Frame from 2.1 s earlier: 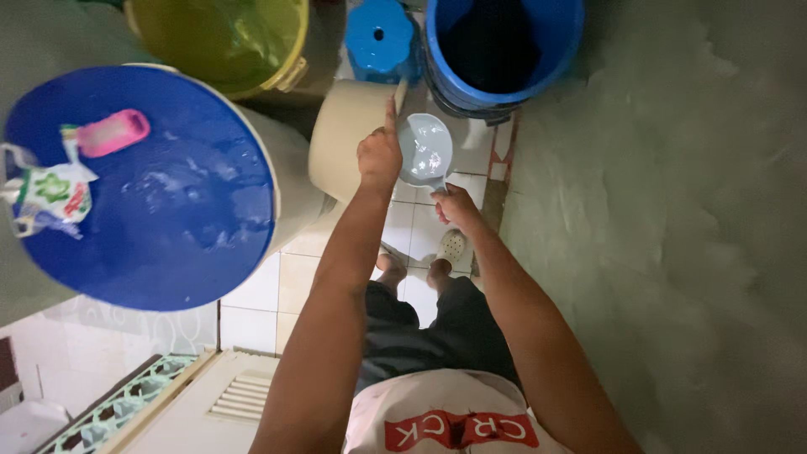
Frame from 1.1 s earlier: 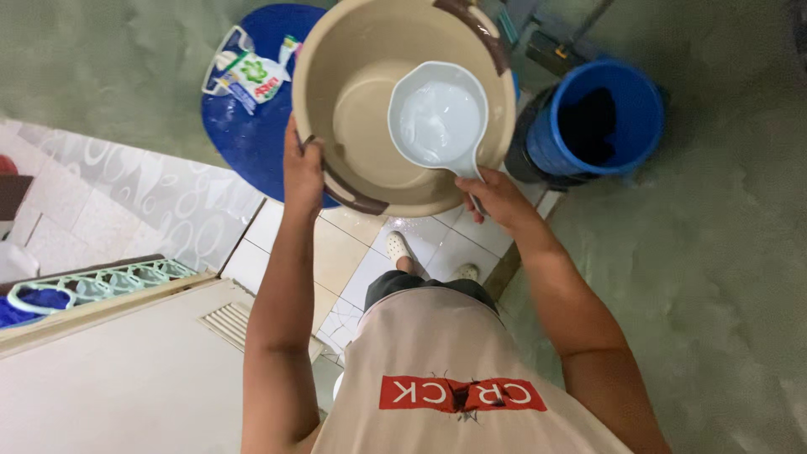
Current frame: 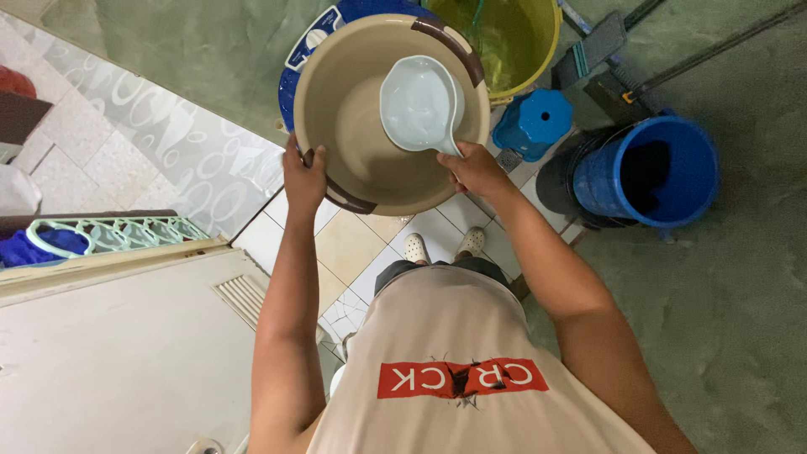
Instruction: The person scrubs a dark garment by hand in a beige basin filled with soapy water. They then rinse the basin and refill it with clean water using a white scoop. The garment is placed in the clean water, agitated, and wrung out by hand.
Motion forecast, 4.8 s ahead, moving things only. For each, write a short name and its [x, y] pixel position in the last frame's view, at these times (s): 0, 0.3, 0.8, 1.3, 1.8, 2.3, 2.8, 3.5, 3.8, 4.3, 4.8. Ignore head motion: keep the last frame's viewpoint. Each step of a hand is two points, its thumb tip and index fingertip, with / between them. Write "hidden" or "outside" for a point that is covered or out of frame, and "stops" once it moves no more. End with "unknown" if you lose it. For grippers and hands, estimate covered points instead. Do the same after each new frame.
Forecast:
beige plastic basin: [388, 116] [401, 134] [401, 134] [401, 134] [401, 134] [401, 134] [401, 134] [401, 134] [401, 134] [384, 141] [387, 115]
white water scoop: [421, 105] [423, 107] [431, 110] [418, 64] [459, 58] [515, 65] [482, 98] [505, 70] [518, 51] [510, 19] [425, 72]
left hand: [321, 149]/[289, 130] [363, 145]/[357, 140] [522, 349]/[460, 363] [601, 276]/[556, 270] [580, 49]/[579, 25] [470, 91]/[469, 83] [456, 113]/[454, 99] [453, 128]/[446, 106] [464, 200]/[453, 169] [438, 230]/[433, 210] [400, 134]/[394, 134]
right hand: [440, 156]/[439, 158] [443, 161]/[442, 145] [451, 170]/[457, 156] [458, 154]/[461, 110] [491, 132]/[494, 111] [523, 97]/[526, 89] [491, 117]/[494, 115] [517, 93]/[519, 112] [536, 87]/[540, 107] [533, 85]/[528, 96] [457, 124]/[465, 114]

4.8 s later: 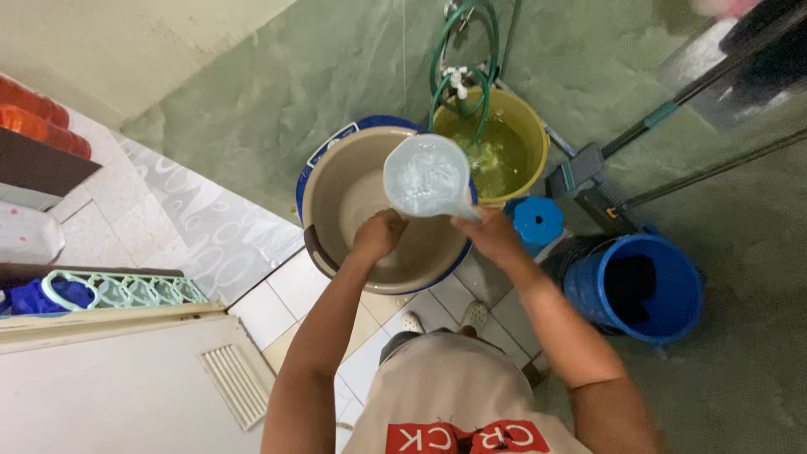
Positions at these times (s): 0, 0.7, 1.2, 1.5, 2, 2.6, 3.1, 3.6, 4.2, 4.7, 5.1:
white water scoop: [427, 177] [420, 181] [415, 184] [416, 182] [437, 168] [512, 155] [489, 176] [485, 181] [513, 125] [445, 130] [419, 152]
left hand: [404, 224]/[399, 223] [399, 220]/[389, 218] [403, 216]/[399, 202] [406, 214]/[400, 207] [416, 210]/[404, 189] [435, 199]/[427, 199] [442, 174]/[438, 172] [444, 178]/[442, 179] [444, 202]/[438, 199] [422, 201]/[414, 198] [397, 212]/[390, 215]
right hand: [453, 220]/[461, 212] [442, 220]/[449, 207] [443, 228]/[449, 210] [449, 231]/[452, 210] [464, 228]/[472, 208] [515, 182]/[520, 177] [495, 190]/[494, 194] [496, 191]/[496, 198] [535, 159]/[534, 173] [480, 184]/[476, 185] [455, 198]/[454, 181]

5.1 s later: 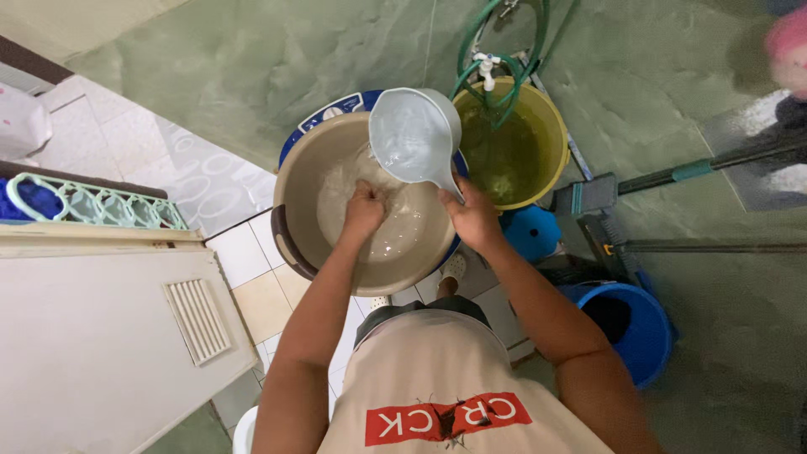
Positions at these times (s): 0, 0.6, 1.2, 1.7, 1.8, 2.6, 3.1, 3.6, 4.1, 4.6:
white water scoop: [414, 135] [394, 137] [495, 94] [515, 149] [514, 158] [502, 169] [538, 116] [442, 123] [394, 162] [382, 153]
left hand: [383, 190]/[376, 191] [381, 190]/[370, 183] [454, 168]/[451, 166] [537, 128]/[531, 118] [531, 131]/[523, 121] [541, 117]/[536, 107] [508, 146]/[497, 136] [403, 195]/[391, 190] [372, 206]/[348, 190] [360, 191]/[353, 176]
right hand: [441, 191]/[444, 172] [435, 205]/[433, 173] [497, 170]/[510, 151] [519, 174]/[525, 165] [514, 180]/[519, 175] [516, 190]/[515, 189] [564, 158]/[557, 163] [497, 174]/[487, 183] [438, 202]/[433, 188] [435, 220]/[426, 180]

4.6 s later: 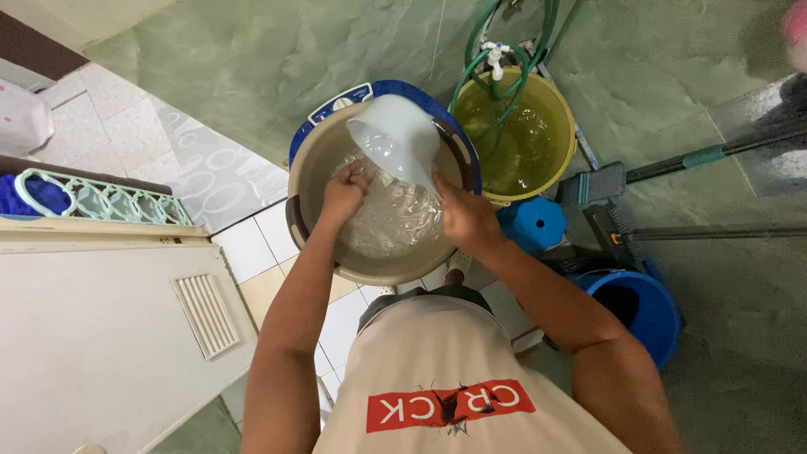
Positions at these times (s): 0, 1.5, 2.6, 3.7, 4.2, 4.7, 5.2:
white water scoop: [395, 139] [519, 145] [510, 136] [411, 122] [389, 113] [407, 100] [518, 73]
left hand: [368, 178]/[361, 162] [525, 110]/[520, 89] [519, 99]/[525, 83] [390, 190]/[377, 186] [377, 188]/[357, 157] [375, 168]/[376, 159] [461, 106]/[463, 101]
right hand: [445, 206]/[437, 166] [520, 163]/[517, 170] [518, 164]/[514, 168] [432, 189]/[434, 173] [419, 190]/[424, 155] [431, 186]/[439, 164] [513, 139]/[519, 127]

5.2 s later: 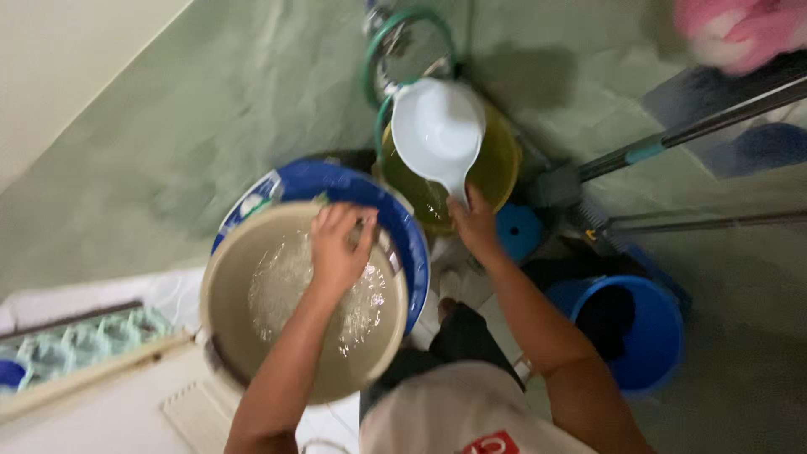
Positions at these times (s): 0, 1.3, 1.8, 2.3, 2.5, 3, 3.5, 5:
white water scoop: [438, 130] [426, 189] [442, 151] [395, 160] [378, 171] [344, 188] [331, 160] [435, 181]
left hand: [373, 221]/[373, 214] [380, 174]/[379, 162] [333, 264]/[326, 245] [323, 270]/[314, 260] [330, 268]/[315, 257] [321, 262]/[295, 239] [303, 257]/[294, 241] [432, 185]/[417, 148]
right hand: [451, 201]/[456, 182] [443, 193]/[444, 206] [470, 201]/[466, 206] [417, 257]/[407, 253] [394, 273]/[383, 254] [373, 302]/[361, 261] [379, 284]/[369, 254] [438, 173]/[441, 170]

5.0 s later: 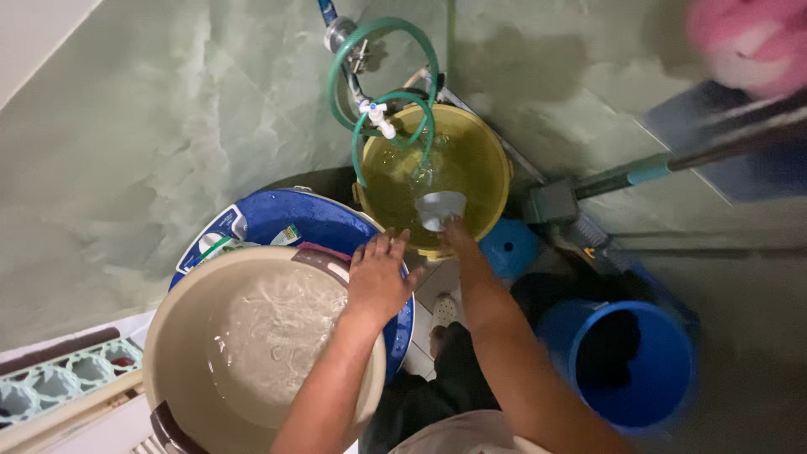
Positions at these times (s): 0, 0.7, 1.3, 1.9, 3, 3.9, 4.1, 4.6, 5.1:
white water scoop: [440, 211] [428, 151] stops
dark garment: [608, 349] [608, 349] [608, 349] [624, 357] [692, 396] [293, 326] [281, 304] [288, 294] [294, 289]
left hand: [420, 272]/[402, 229] [472, 361]/[481, 316] [567, 429]/[583, 382] [660, 413]/[664, 380] [634, 445]/[647, 401] [235, 402]/[253, 339] [230, 370]/[233, 325] [266, 333]/[234, 303] [293, 331]/[256, 289]
right hand: [438, 218]/[442, 211] [494, 273]/[498, 258] [606, 358]/[638, 352] [599, 371]/[651, 361] [698, 415]/[731, 414] [296, 395]/[300, 344] [284, 330]/[299, 281] [307, 309]/[296, 255] [303, 330]/[276, 281]

